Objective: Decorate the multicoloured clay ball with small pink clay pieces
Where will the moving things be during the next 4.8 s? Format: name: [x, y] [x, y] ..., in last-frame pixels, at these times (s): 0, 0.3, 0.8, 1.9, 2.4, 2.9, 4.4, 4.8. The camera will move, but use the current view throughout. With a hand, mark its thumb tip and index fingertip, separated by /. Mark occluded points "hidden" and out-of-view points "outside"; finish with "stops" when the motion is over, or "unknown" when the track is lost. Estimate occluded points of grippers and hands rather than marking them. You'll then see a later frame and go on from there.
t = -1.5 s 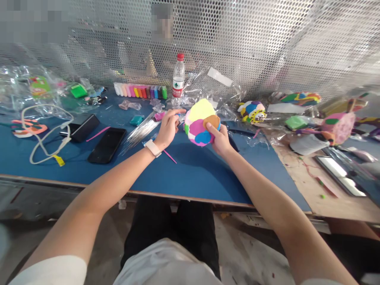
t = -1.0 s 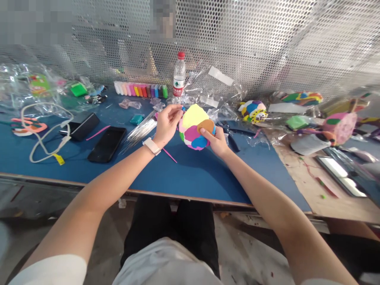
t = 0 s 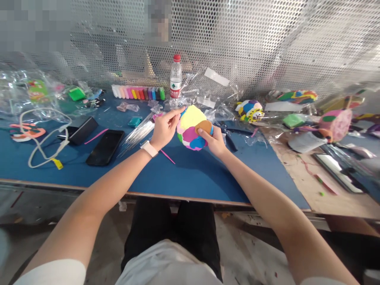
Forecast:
multicoloured clay ball: [194, 128] [194, 129] [193, 129] [194, 128] [197, 127] [198, 147] [194, 144] [192, 143]
left hand: [182, 115]/[186, 110] [182, 113]/[186, 111] [182, 110]/[186, 110] [182, 110]/[181, 117] [187, 117]/[185, 111] [200, 130]/[198, 127] [198, 127]/[196, 130] [199, 129]/[197, 131]
right hand: [197, 129]/[199, 132] [197, 130]/[199, 133] [196, 131]/[197, 133] [198, 128]/[198, 131] [201, 127]/[201, 131] [202, 124]/[200, 124] [200, 128]/[197, 127] [199, 128]/[198, 126]

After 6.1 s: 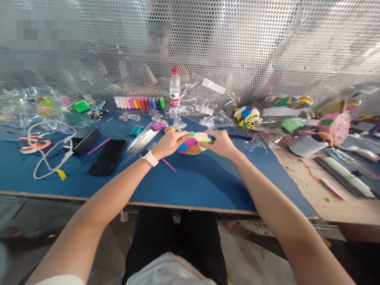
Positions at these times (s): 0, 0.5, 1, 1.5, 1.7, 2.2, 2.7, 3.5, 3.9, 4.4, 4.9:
left hand: [190, 137]/[194, 135] [188, 148]/[187, 135] [184, 125]/[182, 121] [186, 124]/[181, 137] [183, 121]/[184, 135] [177, 115]/[197, 128] [182, 123]/[195, 122] [179, 116]/[193, 123] unknown
right hand: [197, 143]/[203, 140] [198, 141]/[207, 141] [195, 143]/[196, 139] [190, 143]/[193, 144] [189, 145]/[193, 145] [191, 144]/[196, 145] [193, 143]/[196, 143] [194, 141]/[196, 143] [195, 138]/[200, 140] [195, 133]/[201, 140] [195, 132]/[202, 141]

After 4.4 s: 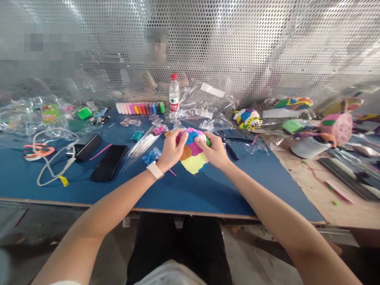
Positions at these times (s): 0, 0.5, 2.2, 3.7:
multicoloured clay ball: [194, 150] [195, 153] [194, 152] [203, 141]
left hand: [189, 131]/[187, 139] [195, 135]/[179, 145] [179, 128]/[189, 137] [189, 137]/[200, 137]
right hand: [194, 137]/[200, 144] [194, 137]/[201, 145] [205, 131]/[199, 143] [213, 126]/[209, 131]

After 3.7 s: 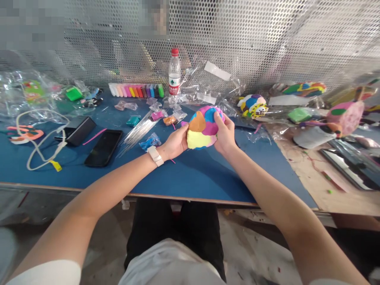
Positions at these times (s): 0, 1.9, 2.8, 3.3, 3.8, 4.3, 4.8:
multicoloured clay ball: [205, 127] [201, 135] [199, 145] [197, 151] stops
blue clay packet: [150, 142] hidden [147, 145] [187, 124] [194, 126] [195, 127] [198, 126]
right hand: [217, 110]/[212, 117] [204, 117]/[201, 123] unknown

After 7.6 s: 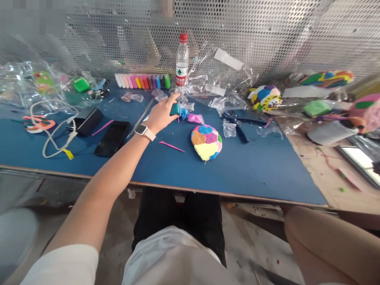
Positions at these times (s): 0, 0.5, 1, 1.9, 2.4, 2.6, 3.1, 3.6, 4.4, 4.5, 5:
teal clay packet: [175, 109] [177, 111] [188, 114] [194, 117] [195, 110] [192, 111] [191, 112] [191, 112] [194, 122] stops
left hand: [179, 117]/[180, 95] [179, 118]/[183, 97] [188, 121]/[193, 106] [191, 122]/[203, 110] [197, 116]/[195, 99] [193, 110]/[193, 98] [194, 112]/[193, 97] [195, 112]/[196, 99] [197, 125]/[195, 125] [196, 126]/[194, 126] [194, 126]/[192, 128]

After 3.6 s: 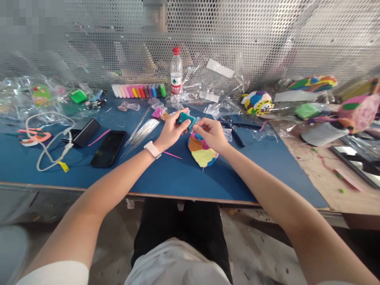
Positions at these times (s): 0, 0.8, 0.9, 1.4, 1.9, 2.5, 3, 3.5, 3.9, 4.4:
teal clay packet: [186, 120] [189, 130] [189, 130] [188, 131] [191, 126] [191, 125] [191, 128] [188, 130] stops
left hand: [190, 121]/[190, 107] [193, 132]/[190, 132] [192, 133]/[190, 134] [190, 133]/[188, 135] [195, 134]/[197, 121] [189, 131]/[197, 120] [189, 131]/[197, 124] [190, 134]/[188, 134] stops

